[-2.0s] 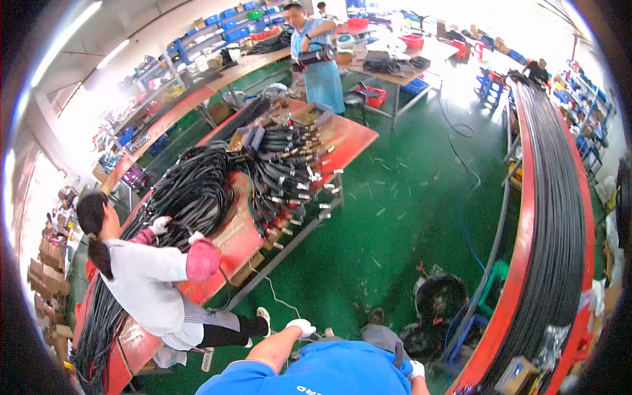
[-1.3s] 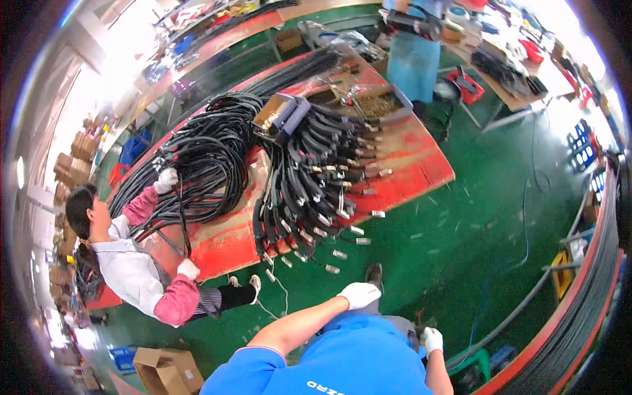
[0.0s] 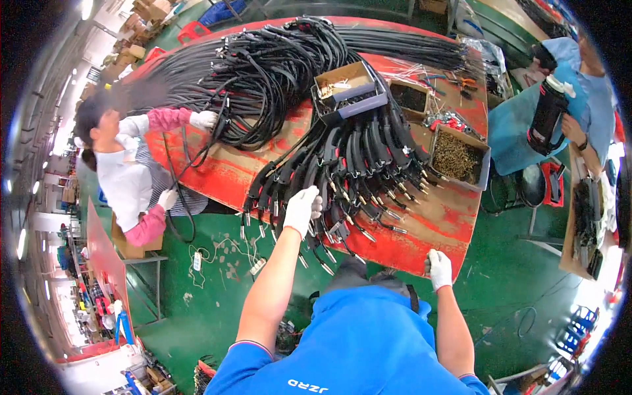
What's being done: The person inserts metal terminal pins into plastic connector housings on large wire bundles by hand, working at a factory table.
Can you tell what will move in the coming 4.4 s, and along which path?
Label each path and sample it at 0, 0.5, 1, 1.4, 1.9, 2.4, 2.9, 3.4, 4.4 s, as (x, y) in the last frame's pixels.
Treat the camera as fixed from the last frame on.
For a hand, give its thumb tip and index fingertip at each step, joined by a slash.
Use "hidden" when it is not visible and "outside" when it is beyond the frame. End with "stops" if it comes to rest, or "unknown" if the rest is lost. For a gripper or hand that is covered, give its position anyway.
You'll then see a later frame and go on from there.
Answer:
left hand: (316, 189)/(321, 195) (337, 173)/(335, 181) (353, 175)/(346, 181) (332, 188)/(324, 188) (327, 187)/(317, 173) (331, 190)/(321, 175) (330, 193)/(320, 178) (330, 190)/(321, 175) (322, 198)/(314, 189)
right hand: (435, 251)/(431, 258) (427, 265)/(426, 268) (425, 254)/(422, 257) (427, 251)/(424, 254) (422, 208)/(421, 211) (340, 95)/(347, 90) (335, 94)/(341, 97) (341, 91)/(344, 90) (401, 213)/(402, 204)

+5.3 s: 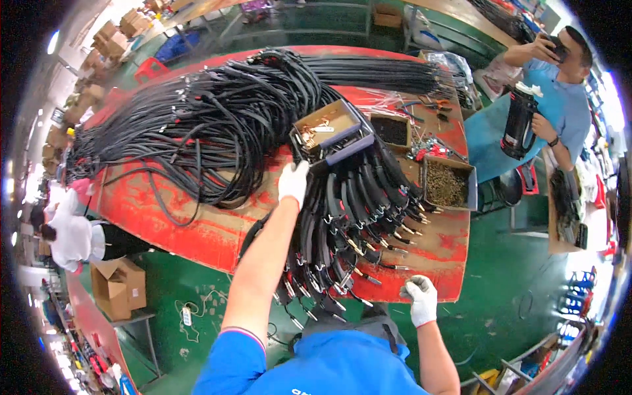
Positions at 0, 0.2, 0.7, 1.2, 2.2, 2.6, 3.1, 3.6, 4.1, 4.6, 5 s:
blue-sided cardboard parts box: (332, 134) (342, 138) (333, 140) (320, 142) (439, 285) (436, 276) (442, 273) stops
black welding torch with cable: hidden hidden hidden hidden hidden hidden hidden hidden (336, 188) (352, 184) (355, 189)
left hand: (308, 166)/(300, 167) (321, 158)/(323, 162) (309, 161)/(312, 159) (292, 167)/(294, 168) (414, 270)/(418, 271) (427, 250)/(429, 248) (385, 264)/(382, 253) (339, 205)/(321, 194) (348, 200)/(338, 204) (360, 183)/(361, 190) (367, 185)/(355, 191)
right hand: (413, 284)/(415, 280) (408, 305)/(411, 301) (401, 307)/(403, 303) (410, 304)/(412, 300) (461, 312)/(460, 307) (447, 306)/(447, 301) (455, 306)/(458, 302) (429, 280)/(431, 275) (424, 280)/(425, 274) (430, 276)/(430, 270) (433, 272)/(433, 266)

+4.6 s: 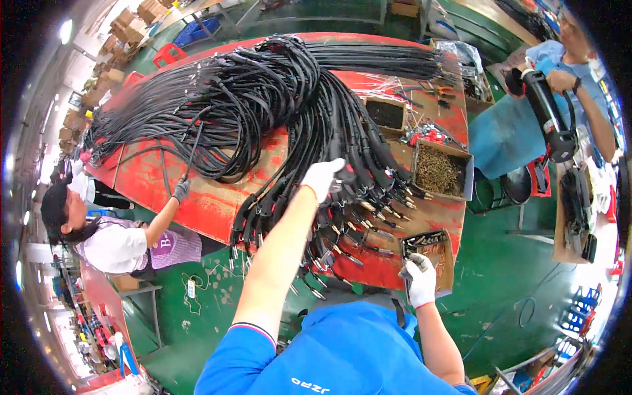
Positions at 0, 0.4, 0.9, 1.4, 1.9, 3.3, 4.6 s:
black welding torch with cable: (338, 163) (341, 168) (322, 179) (306, 184) (318, 181) (328, 185) (339, 184)
left hand: (345, 162)/(347, 169) (352, 164)/(342, 170) (330, 182)/(320, 185) (310, 171)/(314, 175) (320, 167)/(326, 173) (330, 170)/(334, 175) (339, 170)/(340, 174)
right hand: (412, 262)/(413, 256) (414, 258)/(416, 252) (394, 254)/(396, 247) (382, 249)/(383, 240) (361, 238)/(359, 230) (363, 229)/(363, 224) (373, 222)/(369, 232)

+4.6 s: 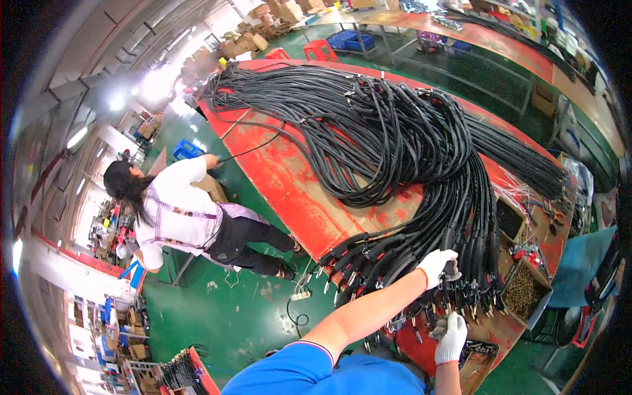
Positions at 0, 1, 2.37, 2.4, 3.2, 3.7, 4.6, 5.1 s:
black welding torch with cable: (450, 265) (449, 267) (445, 265) (444, 265) (442, 267) (438, 268) stops
small copper contact tip: hidden hidden (448, 316) (448, 316) (445, 318) (441, 321) (438, 321) (434, 323)
left hand: (457, 253)/(456, 257) (456, 254)/(456, 260) (452, 255)/(453, 260) (452, 255)/(453, 260) (450, 256)/(451, 263) (447, 258)/(447, 264) stops
right hand: (458, 312)/(450, 318) (448, 319)/(449, 320) (449, 322)/(453, 322) (449, 322)/(453, 322) (448, 322)/(449, 323) (443, 327)/(447, 325) (437, 328)/(442, 327) (439, 324)/(434, 329)

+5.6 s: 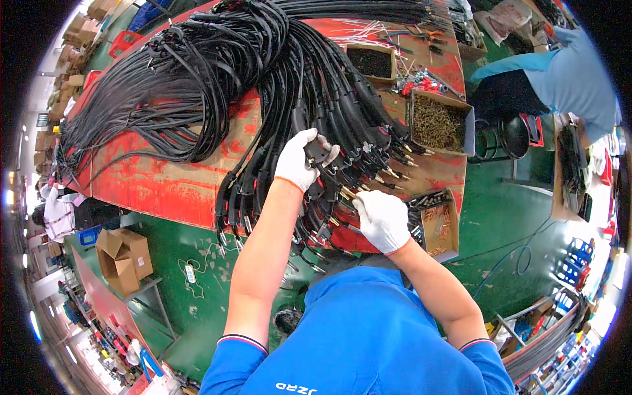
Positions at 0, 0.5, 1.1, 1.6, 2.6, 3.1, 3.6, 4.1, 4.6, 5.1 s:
black welding torch with cable: (312, 146) (310, 147) (314, 148) (317, 154) (306, 153) (299, 153) (290, 154) (296, 154) (295, 148) (287, 142)
small copper contact tip: (354, 197) (351, 199) (355, 198) (355, 201) (345, 199) (334, 208) (323, 208) (332, 207) (331, 200) (321, 200)
left hand: (314, 131)/(318, 136) (313, 132)/(317, 137) (316, 131)/(319, 137) (312, 139)/(319, 140) (305, 138)/(312, 141) (291, 140)/(306, 144) (284, 141)/(298, 146) (289, 139)/(303, 145) (290, 139)/(304, 136) (283, 133)/(294, 133)
right hand: (360, 204)/(363, 201) (359, 201)/(353, 208) (357, 205)/(362, 200) (362, 207)/(359, 208) (426, 228)/(434, 224) (428, 230)/(435, 226) (429, 232)/(433, 230) (421, 229)/(426, 225) (419, 209)/(418, 203) (359, 206)/(349, 194)

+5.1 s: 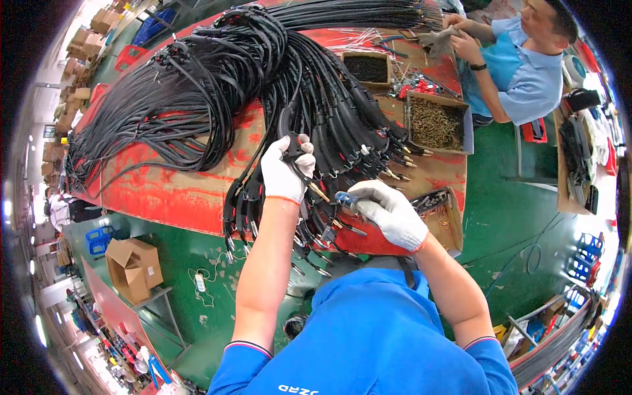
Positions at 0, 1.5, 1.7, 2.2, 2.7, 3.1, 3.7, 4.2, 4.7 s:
black welding torch with cable: (292, 145) (292, 122) (292, 121) (292, 121) (295, 121) (288, 137) (292, 145) (296, 144) (299, 144)
small flat metal wrench: (346, 198) (315, 188) (315, 187) (317, 181) (321, 179) (372, 207) hidden hidden hidden
small copper contact tip: (328, 200) (323, 182) (322, 182) (321, 179) (321, 178) (311, 196) (316, 202) (322, 203) (331, 202)
left hand: (287, 136)/(299, 136) (277, 101)/(302, 117) (282, 105)/(300, 117) (288, 111)/(298, 118) (292, 108)/(308, 118) (284, 122)/(299, 128) (287, 131)/(301, 136) (290, 133)/(303, 137) (291, 131)/(309, 136)
right hand: (364, 204)/(353, 193) (338, 182)/(330, 177) (335, 182)/(329, 178) (332, 181)/(329, 177) (335, 185)/(331, 181) (388, 211)/(386, 205) (437, 202)/(445, 199) (424, 200)/(432, 200) (435, 191)/(431, 189)

